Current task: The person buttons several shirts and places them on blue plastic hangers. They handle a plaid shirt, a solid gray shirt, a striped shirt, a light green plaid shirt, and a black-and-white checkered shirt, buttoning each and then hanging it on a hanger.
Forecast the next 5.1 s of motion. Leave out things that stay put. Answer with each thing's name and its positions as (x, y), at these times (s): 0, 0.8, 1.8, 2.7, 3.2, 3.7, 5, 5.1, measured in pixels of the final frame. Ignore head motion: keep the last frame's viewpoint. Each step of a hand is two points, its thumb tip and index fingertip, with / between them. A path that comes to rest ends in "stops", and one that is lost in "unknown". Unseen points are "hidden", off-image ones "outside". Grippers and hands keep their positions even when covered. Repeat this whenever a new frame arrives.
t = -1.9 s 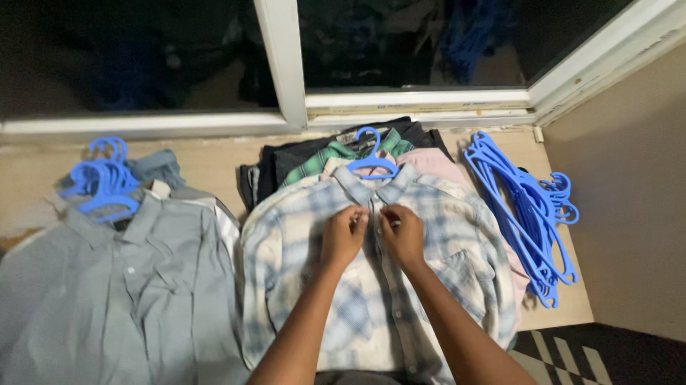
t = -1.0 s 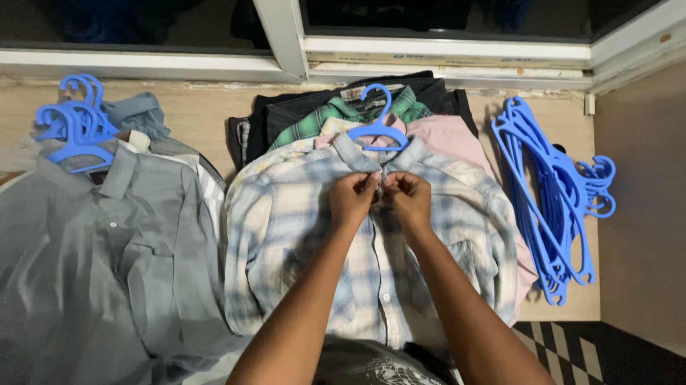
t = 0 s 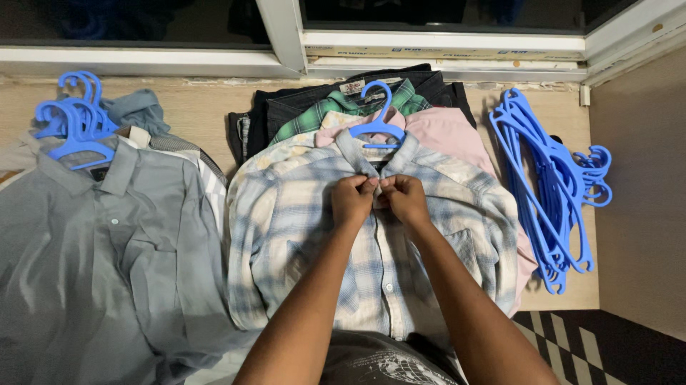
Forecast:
blue and white plaid shirt: (377, 241) (373, 239) (375, 246) (374, 247) (376, 246) (371, 251) (364, 256) (363, 255)
blue plastic hanger: (378, 127) (378, 127) (378, 127) (378, 127) (378, 127) (378, 127) (359, 149) (359, 151)
left hand: (376, 180)/(370, 186) (353, 161)/(361, 171) (374, 214)/(370, 214) (376, 234)/(371, 236) (379, 246)/(379, 243) (351, 229)/(350, 227) (338, 202)/(349, 194) (332, 203)/(345, 196)
right hand: (383, 180)/(378, 189) (368, 201)/(386, 206) (383, 210)/(393, 200) (387, 243)/(395, 236) (392, 241)/(401, 235) (417, 260)/(419, 254) (472, 208)/(480, 207) (478, 205)/(486, 207)

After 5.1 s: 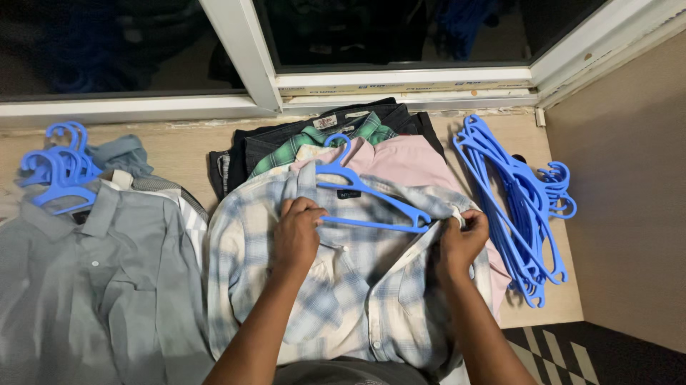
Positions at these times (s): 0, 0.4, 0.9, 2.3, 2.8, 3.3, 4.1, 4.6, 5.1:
blue and white plaid shirt: (352, 273) (350, 269) (341, 261) (341, 261) (341, 261) (341, 261) (341, 261) (341, 261) (358, 266)
blue plastic hanger: (338, 171) (352, 166) (427, 151) (538, 196) hidden hidden hidden hidden hidden
bunch of blue plastic hangers: (517, 205) (517, 205) (517, 205) (517, 205) (505, 184) (495, 181) (502, 191) (510, 184) (510, 184)
left hand: (315, 221)/(327, 213) (335, 212)/(345, 202) (394, 195)/(405, 188) (444, 189)/(445, 185) (402, 182)/(406, 184) (383, 189)/(388, 190) (376, 190)/(379, 192) (334, 191)/(333, 190) (293, 193)/(274, 175)
right hand: (453, 216)/(460, 217) (428, 215)/(454, 197) (494, 189)/(481, 189) (523, 270)/(549, 291) (482, 207)/(500, 203) (468, 213)/(483, 207) (479, 202)/(494, 201) (476, 181)/(478, 171) (429, 219)/(427, 197)

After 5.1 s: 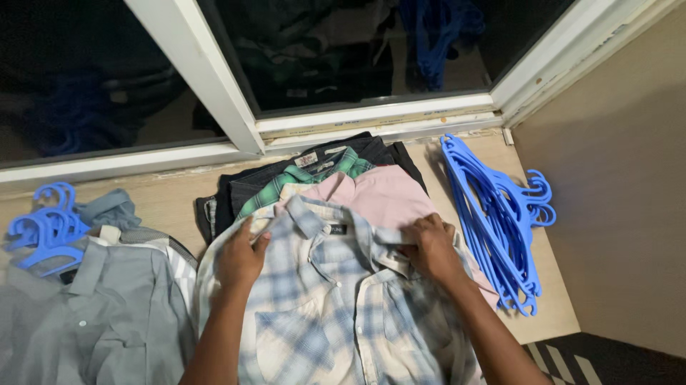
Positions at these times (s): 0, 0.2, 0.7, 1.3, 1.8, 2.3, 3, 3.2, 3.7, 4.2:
blue and white plaid shirt: (341, 303) (341, 306) (325, 279) (328, 277) (321, 275) (311, 290) (326, 267) stops
solid gray shirt: (91, 321) (91, 321) (91, 321) (91, 321) (91, 321) (91, 321) (91, 321) (91, 321) (91, 321) (64, 362)
blue plastic hanger: (48, 252) (48, 252) (48, 252) (48, 252) (48, 252) (48, 252) (48, 252) (48, 252) (48, 252) (27, 237)
left hand: (269, 234)/(250, 218) (267, 227)/(255, 225) (254, 212)/(223, 190) (294, 243)/(279, 232) (298, 233)/(295, 229) (274, 254)/(273, 245) (38, 315)/(43, 310) outside outside outside
right hand: (403, 250)/(399, 228) (414, 242)/(410, 226) (385, 175)/(392, 160) (358, 240)/(362, 234) (343, 245)/(347, 232) (317, 262)/(317, 230) (113, 317)/(94, 309) (87, 281)/(75, 278) (117, 257)/(108, 222) (101, 260)/(114, 253)

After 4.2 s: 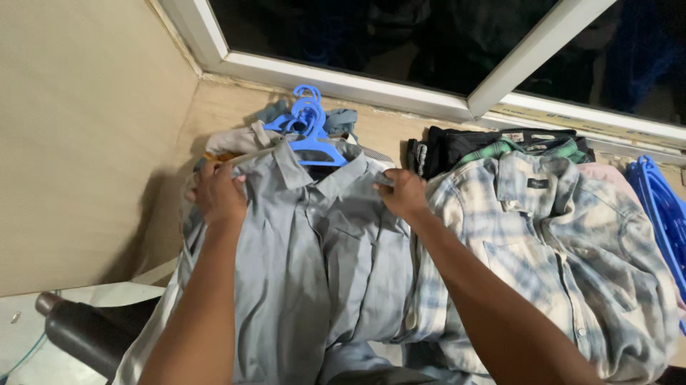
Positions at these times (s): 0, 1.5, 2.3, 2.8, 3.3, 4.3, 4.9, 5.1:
solid gray shirt: (300, 262) outside (570, 278) (544, 266) (536, 276) (541, 278) (537, 275) (534, 276)
blue plastic hanger: (314, 144) outside (596, 146) (547, 175) stops
left hand: (240, 179)/(232, 169) outside (548, 171)/(528, 151) (582, 201)/(577, 189) (560, 208)/(557, 204) (572, 205)/(563, 203) (567, 205)/(557, 205) (560, 204)/(551, 205)
right hand: (377, 187)/(387, 184) outside outside (592, 221)/(591, 215) (576, 204)/(577, 220) (578, 215)/(589, 216) (569, 215)/(579, 210) (568, 222)/(575, 217)

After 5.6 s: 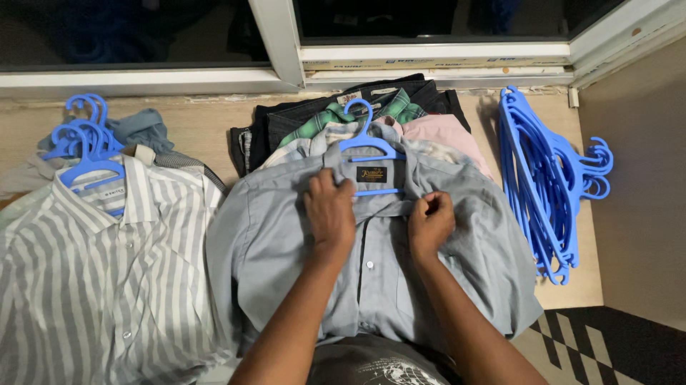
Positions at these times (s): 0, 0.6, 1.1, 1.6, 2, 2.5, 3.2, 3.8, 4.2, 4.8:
solid gray shirt: (370, 253) (369, 260) (365, 261) (366, 263) (367, 260) (375, 257) (370, 265) (365, 273) (365, 268) (373, 241)
blue plastic hanger: (363, 141) (363, 141) (363, 141) (363, 141) (363, 141) (372, 141) (360, 161) (343, 164) (347, 157) (449, 167)
left hand: (350, 193)/(349, 188) (358, 212)/(374, 204) (355, 223)/(363, 203) (373, 221)/(369, 219) (347, 217)/(348, 211) (391, 206)/(400, 199) (363, 214)/(369, 212) (332, 226)/(347, 214) (328, 214)/(338, 196) (438, 227)/(455, 219)
right hand: (426, 201)/(427, 199) (403, 209)/(420, 216) (367, 225)/(371, 222) (378, 223)/(376, 228) (404, 222)/(401, 222) (420, 247)/(409, 226) (433, 244)/(451, 211) (441, 242)/(455, 212) (435, 245)/(449, 215) (527, 224)/(495, 216)

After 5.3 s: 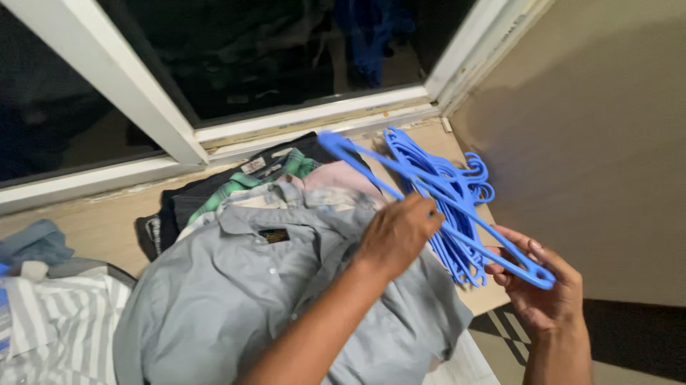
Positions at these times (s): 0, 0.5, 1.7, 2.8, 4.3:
blue plastic hanger: (442, 192) (452, 175) hidden hidden hidden
bunch of blue plastic hangers: (442, 209) (442, 209) (443, 185) (440, 193) (440, 193)
left hand: (428, 226)/(432, 224) (405, 203)/(414, 194) (345, 219)/(348, 206) (204, 277)/(201, 271) outside
right hand: (539, 239)/(495, 229) (474, 234)/(476, 224) (435, 214)/(445, 203) (246, 287)/(243, 272) (136, 305)/(124, 271)

